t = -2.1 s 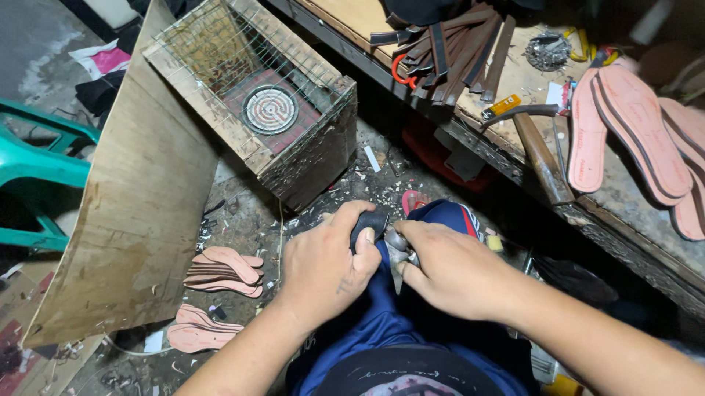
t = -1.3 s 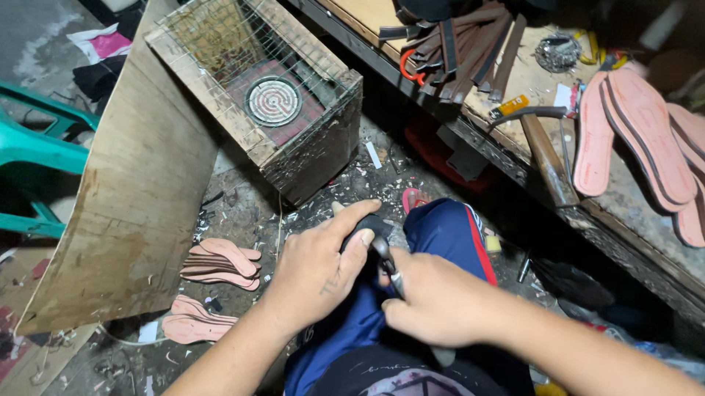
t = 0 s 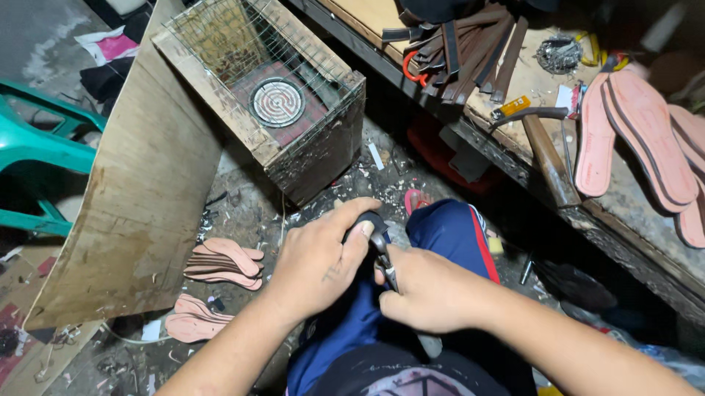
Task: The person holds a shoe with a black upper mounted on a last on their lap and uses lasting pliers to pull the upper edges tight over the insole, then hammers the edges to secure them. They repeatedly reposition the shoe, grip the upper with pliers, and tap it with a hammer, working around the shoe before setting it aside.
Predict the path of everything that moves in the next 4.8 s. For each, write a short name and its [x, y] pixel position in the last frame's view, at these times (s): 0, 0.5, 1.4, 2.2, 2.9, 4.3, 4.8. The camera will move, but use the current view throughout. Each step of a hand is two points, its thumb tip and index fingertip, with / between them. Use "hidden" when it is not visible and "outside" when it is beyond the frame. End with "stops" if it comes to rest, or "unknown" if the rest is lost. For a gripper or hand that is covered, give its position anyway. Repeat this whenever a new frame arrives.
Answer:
black shoe on a last with pink insole: [367, 225] [369, 242] [328, 233] [368, 210] [393, 212] [396, 230] [391, 234]
metal lasting pliers: [389, 273] [400, 280] [354, 272] [419, 253] [420, 249] [385, 269] [400, 277]
left hand: [365, 229]/[371, 206] [367, 249]/[363, 222] [330, 230]/[334, 215] [370, 213]/[369, 199] [395, 220]/[390, 197] [372, 229]/[380, 215] [378, 249]/[376, 227]
right hand: [385, 303]/[385, 283] [391, 302]/[378, 287] [352, 297]/[350, 285] [406, 250]/[381, 260] [408, 265]/[394, 263] [388, 292]/[393, 272] [399, 293]/[400, 286]

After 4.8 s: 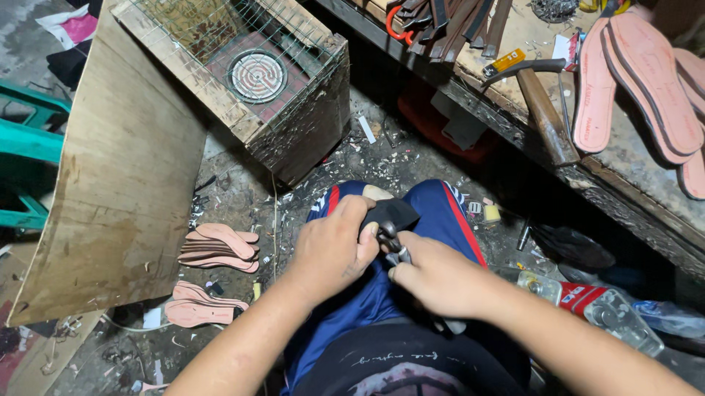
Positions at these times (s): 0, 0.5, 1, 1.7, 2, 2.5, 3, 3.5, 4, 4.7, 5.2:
metal lasting pliers: [399, 255] [373, 255] [379, 254] [379, 255] [395, 257] [376, 251] [381, 259] [378, 251] [373, 256] [361, 249] [377, 267]
left hand: [374, 230]/[369, 207] [356, 227]/[366, 207] [353, 207]/[362, 191] [352, 218]/[360, 198] [367, 236]/[373, 212] [355, 222]/[364, 203] [353, 224]/[357, 203] [354, 226]/[358, 207] [351, 221]/[350, 202] [347, 223]/[344, 201] [345, 219]/[339, 201]
right hand: [398, 272]/[399, 264] [380, 283]/[390, 261] [375, 264]/[351, 252] [374, 270]/[369, 260] [397, 274]/[400, 250] [379, 264]/[387, 245] [378, 275]/[375, 256] [376, 260]/[383, 246] [373, 268]/[375, 246] [373, 281]/[379, 257] [366, 266]/[350, 250]

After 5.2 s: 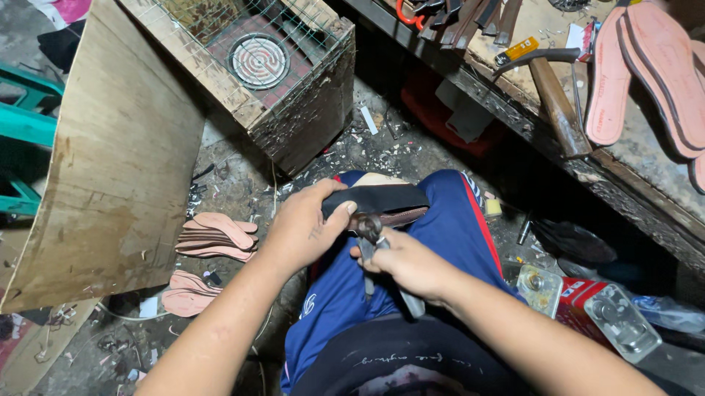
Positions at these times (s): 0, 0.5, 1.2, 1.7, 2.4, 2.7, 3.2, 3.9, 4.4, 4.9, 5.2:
metal lasting pliers: [380, 259] [363, 237] [375, 250] [374, 245] [368, 272] [381, 268] [374, 259] [377, 246] [360, 232] [359, 237] [451, 297]
left hand: [349, 208]/[343, 190] [350, 212]/[342, 197] [351, 220]/[342, 199] [354, 220]/[341, 204] [349, 216]/[334, 202] [351, 222]/[335, 202] [350, 223]/[334, 206] [355, 218]/[336, 212] [348, 213]/[337, 208] [350, 217]/[326, 202] [350, 225]/[323, 210]
right hand: [369, 257]/[353, 241] [369, 255]/[375, 236] [383, 263]/[372, 251] [376, 262]/[377, 249] [353, 271]/[344, 261] [369, 267]/[352, 252] [371, 266]/[364, 263] [373, 252]/[370, 246] [354, 240]/[361, 214] [383, 256]/[382, 237] [451, 315]/[449, 272]

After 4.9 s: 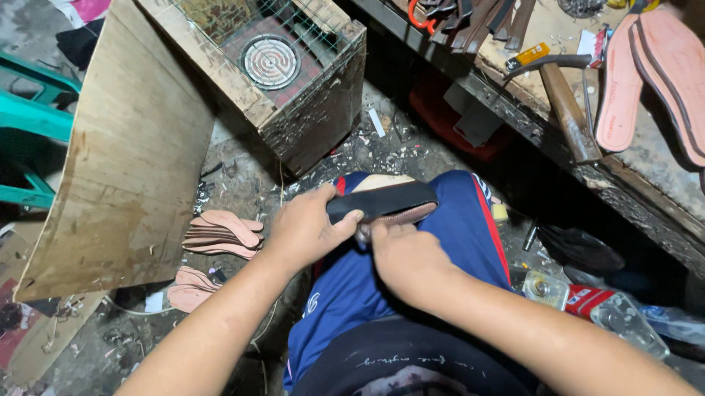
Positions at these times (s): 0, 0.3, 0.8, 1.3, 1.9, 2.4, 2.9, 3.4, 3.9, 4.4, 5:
black shoe on a last with pink insole: [382, 201] [378, 211] [401, 213] [402, 205] [397, 208] [397, 207] [369, 183] [352, 180] [373, 181] [373, 182] [338, 152]
metal lasting pliers: [365, 235] [454, 298] [464, 287] stops
wooden-handled hammer: [565, 102] [565, 102] [554, 86] [479, 201] [458, 186] [544, 149] [526, 179] [471, 164] [522, 169] [464, 162] [529, 76]
left hand: [355, 217]/[332, 201] [355, 225]/[329, 209] [419, 186]/[408, 165] [419, 116]/[441, 144] [419, 119]/[438, 148] [406, 104]/[434, 143] [373, 172]/[381, 144] [364, 195]/[370, 155] [389, 204]/[404, 158] [396, 200]/[397, 154] [349, 159]/[329, 109]
right hand: [387, 257]/[387, 238] [454, 318]/[453, 275] [527, 132]/[565, 90] [484, 231]/[482, 231] [462, 223]/[472, 225] [518, 153]/[515, 161] [515, 200]/[512, 168] [462, 196]/[478, 137] [509, 235]/[494, 164] [472, 228]/[469, 177] [526, 118]/[539, 71]

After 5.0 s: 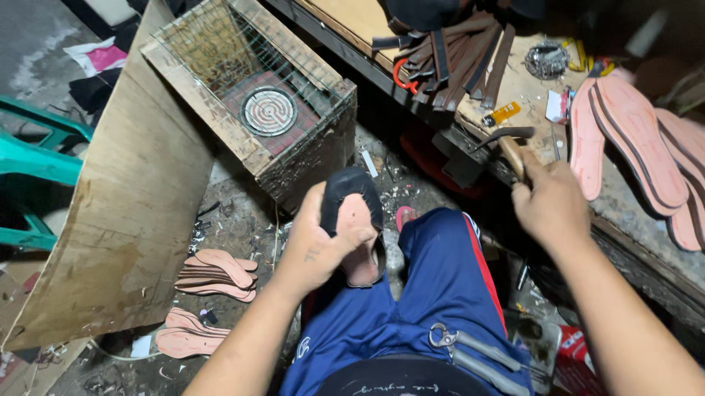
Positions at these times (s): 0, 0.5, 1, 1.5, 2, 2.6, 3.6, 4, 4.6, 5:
black shoe on a last with pink insole: [355, 223] [347, 211] [376, 241] [393, 222] [393, 274] [395, 287] [364, 291] [359, 286] [371, 296] [377, 298]
wooden-handled hammer: [514, 157] [520, 138] [533, 158] stops
left hand: [364, 230]/[347, 185] [347, 205]/[338, 178] [370, 222]/[365, 206] [390, 237]/[373, 180] [368, 247]/[401, 236] [386, 290]/[397, 257] [367, 258]/[374, 197] [355, 245]/[351, 204] [375, 266]/[375, 213] [380, 246]/[386, 223]
right hand: [515, 187]/[523, 148] [481, 178]/[499, 151] [410, 231]/[410, 227] [430, 273]/[418, 251] [447, 241]/[458, 189] [431, 244]/[415, 219] [387, 229]/[361, 233] [390, 277]/[389, 272] [396, 253]/[394, 237] [388, 241]/[396, 232]

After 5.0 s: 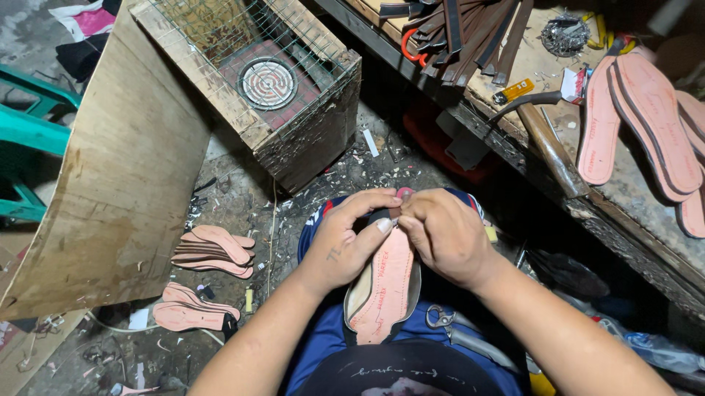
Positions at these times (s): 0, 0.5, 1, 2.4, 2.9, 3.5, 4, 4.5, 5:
black shoe on a last with pink insole: [383, 277] [384, 279] [387, 279] [356, 265] [357, 262] [361, 266] [377, 266] [375, 264] [387, 261]
thin metal awl rod: [550, 125] [550, 125] [550, 125] [547, 102] [427, 204] [394, 243] [402, 225] [400, 248] [480, 290]
left hand: [388, 225]/[394, 202] [397, 245]/[400, 204] [407, 263]/[404, 198] [361, 239]/[350, 188] [361, 232]/[338, 185] [369, 241]/[336, 185] [387, 259]/[363, 191] [387, 248]/[357, 176] [398, 250]/[368, 191]
right hand: [397, 220]/[406, 212] [406, 215]/[410, 212] [407, 227]/[403, 218] [530, 112]/[541, 105] [433, 218]/[421, 207] [406, 256]/[401, 255] [411, 238]/[412, 231] [409, 263]/[416, 258] [418, 250]/[420, 243]

